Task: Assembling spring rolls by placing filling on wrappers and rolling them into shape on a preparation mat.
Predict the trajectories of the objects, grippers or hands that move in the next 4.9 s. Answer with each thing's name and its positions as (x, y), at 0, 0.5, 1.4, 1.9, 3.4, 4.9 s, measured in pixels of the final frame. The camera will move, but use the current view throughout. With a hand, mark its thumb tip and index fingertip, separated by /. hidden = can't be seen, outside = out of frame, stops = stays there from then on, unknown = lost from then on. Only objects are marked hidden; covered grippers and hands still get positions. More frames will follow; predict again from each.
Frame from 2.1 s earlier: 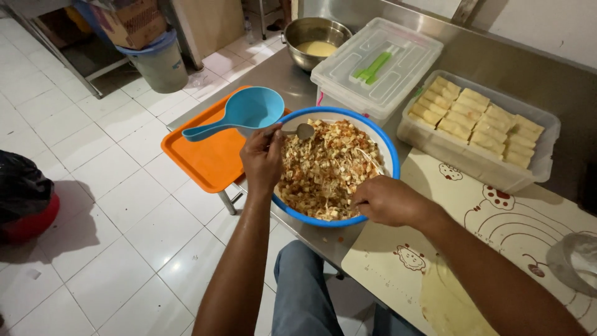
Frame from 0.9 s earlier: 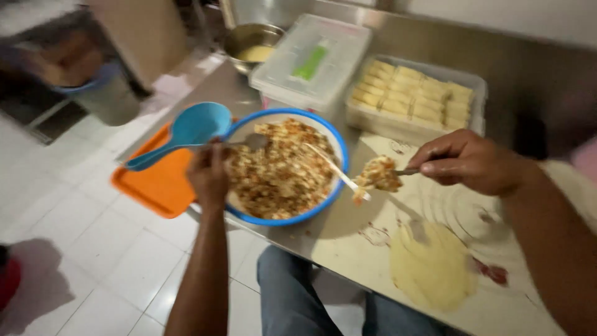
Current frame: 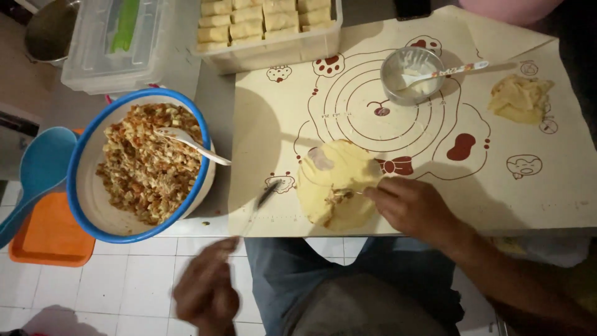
metal spoon: (258, 205) (335, 216) (336, 217) (328, 215) (306, 226) (313, 213)
metal spoon: (354, 193) (357, 195) (363, 195) (368, 183) (374, 185) (361, 196)
left hand: (223, 271)/(225, 259) (331, 267)/(333, 253) (324, 256)/(336, 246) (312, 261)/(324, 250) (291, 260)/(294, 253) (298, 245)/(302, 239)
right hand: (381, 198)/(367, 188) (383, 205)/(369, 193) (386, 207)/(374, 195) (396, 198)/(384, 185) (399, 207)/(389, 190) (390, 212)/(377, 198)

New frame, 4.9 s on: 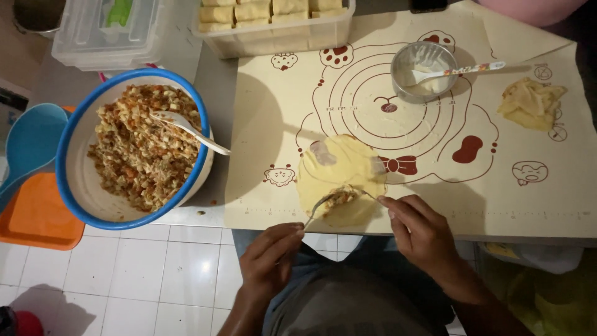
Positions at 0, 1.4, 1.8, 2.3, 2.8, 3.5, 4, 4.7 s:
metal spoon: (315, 208) (340, 227) (327, 220) (319, 205) (321, 197) (349, 199) (340, 214) (334, 217)
metal spoon: (365, 193) (363, 201) (364, 206) (370, 193) (362, 190) (368, 196) (364, 209) (357, 205)
left hand: (298, 240)/(302, 234) (326, 273)/(332, 261) (315, 271)/(323, 252) (307, 234)/(305, 227) (292, 226)/(294, 217) (318, 273)/(330, 252) (336, 261)/(335, 253) (329, 263)/(333, 254)
right hand: (393, 212)/(381, 197) (391, 219)/(373, 205) (389, 222)/(376, 208) (401, 219)/(392, 202) (387, 214)/(378, 195) (392, 214)/(378, 201) (388, 225)/(373, 209) (386, 222)/(370, 205)

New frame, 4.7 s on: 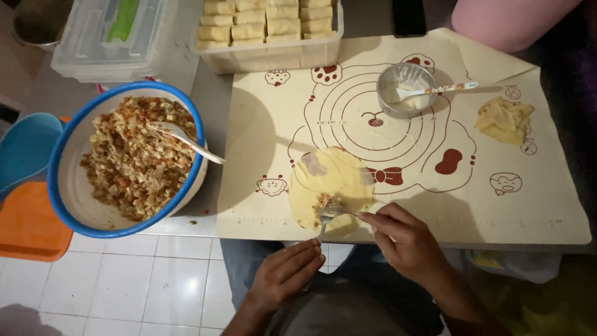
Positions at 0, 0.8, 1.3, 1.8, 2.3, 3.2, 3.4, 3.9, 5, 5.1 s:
metal spoon: (325, 222) (302, 211) (290, 211) (287, 214) (287, 213) (294, 216) (295, 215) (296, 201) (287, 216) (288, 222)
metal spoon: (346, 212) (351, 199) (332, 228) (334, 224) (335, 222) (346, 211) (347, 210) (364, 220) (365, 211) (372, 211)
left hand: (320, 268)/(323, 258) (280, 243)/(283, 236) (269, 239)/(270, 232) (266, 243)/(266, 235) (266, 242)/(266, 234) (272, 245)/(272, 237) (271, 246)/(272, 236) (270, 227)/(275, 218) (262, 247)/(264, 240) (263, 251)/(267, 245)
right hand: (374, 228)/(359, 212) (378, 221)/(368, 202) (357, 248)/(344, 229) (362, 241)/(347, 224) (362, 239)/(346, 224) (371, 229)/(358, 212) (374, 228)/(360, 212) (394, 233)/(381, 219) (386, 230)/(379, 211) (395, 229)/(387, 212)

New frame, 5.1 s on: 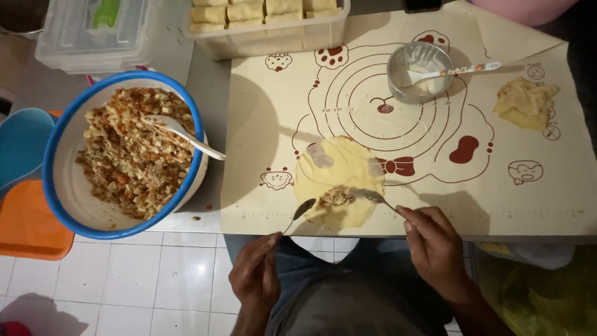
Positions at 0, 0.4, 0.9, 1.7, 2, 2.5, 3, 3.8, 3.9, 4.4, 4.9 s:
metal spoon: (296, 217) (304, 211) (302, 209) (313, 214) (259, 214) (148, 193) (153, 197) stops
metal spoon: (382, 202) (372, 207) (372, 205) (393, 188) (403, 154) (169, 173) (188, 163) stops
left hand: (271, 249)/(275, 243) (279, 244)/(284, 237) (278, 247)/(282, 241) (299, 258)/(304, 251) (250, 269)/(251, 262) (151, 220)/(150, 213) (181, 245)/(175, 235) (184, 267)/(180, 260) (179, 267)/(176, 260) (234, 242)/(235, 236) (226, 255)/(225, 247)
right hand: (409, 223)/(400, 205) (398, 230)/(387, 212) (397, 232)/(388, 212) (417, 216)/(409, 197) (416, 188)/(412, 169) (162, 189)/(166, 183) (232, 231)/(209, 228) (219, 246)/(221, 250) (233, 257)/(233, 263) (337, 215)/(329, 209) (335, 206)/(326, 198)

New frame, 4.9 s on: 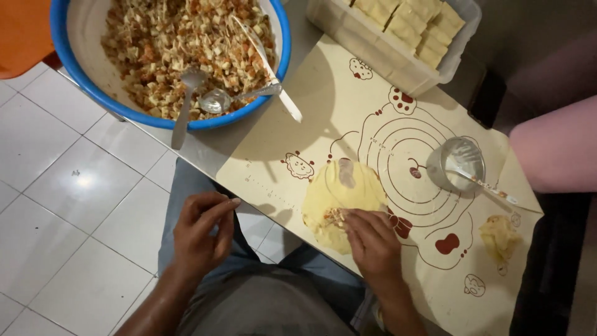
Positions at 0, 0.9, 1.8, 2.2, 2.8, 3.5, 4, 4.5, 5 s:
round yellow spring roll wrapper: (343, 201) (343, 201) (335, 205) (334, 208) (335, 210) (345, 199) (342, 195) (343, 190) (345, 190)
left hand: (226, 208)/(236, 201) (273, 211)/(289, 205) (393, 222)/(389, 222) (388, 214)/(387, 216) (371, 200)/(370, 201) (339, 182)/(356, 186) (320, 168)/(314, 169) (327, 165)/(325, 162) (323, 181)/(332, 161)
right hand: (346, 225)/(344, 214) (358, 221)/(362, 214) (388, 239)/(399, 229) (373, 234)/(392, 225) (356, 238)/(361, 236) (347, 237)/(352, 234) (317, 225)/(325, 223) (319, 218)/(320, 222) (320, 217)/(316, 216)

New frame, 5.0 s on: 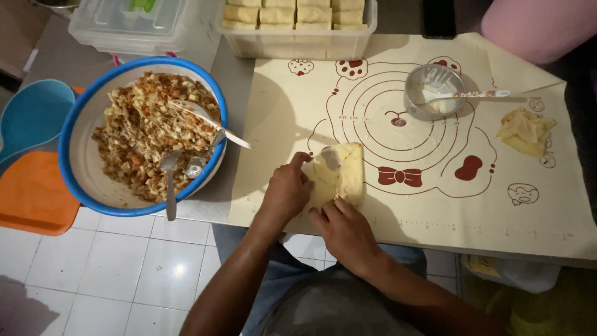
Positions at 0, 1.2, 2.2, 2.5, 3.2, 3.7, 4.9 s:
round yellow spring roll wrapper: (334, 180) (345, 202) (347, 187) (347, 189) (348, 189) (348, 190) (353, 190)
left hand: (309, 183)/(308, 162) (351, 166)/(358, 156) (330, 138)/(328, 143) (322, 186)/(336, 177) (338, 186)/(333, 154) (332, 209)/(339, 179) (354, 170)/(347, 141)
right hand: (321, 215)/(317, 216) (351, 216)/(352, 207) (391, 192)/(382, 180) (369, 179)/(341, 172) (391, 169)/(359, 144) (382, 192)/(356, 186) (420, 140)/(397, 118)

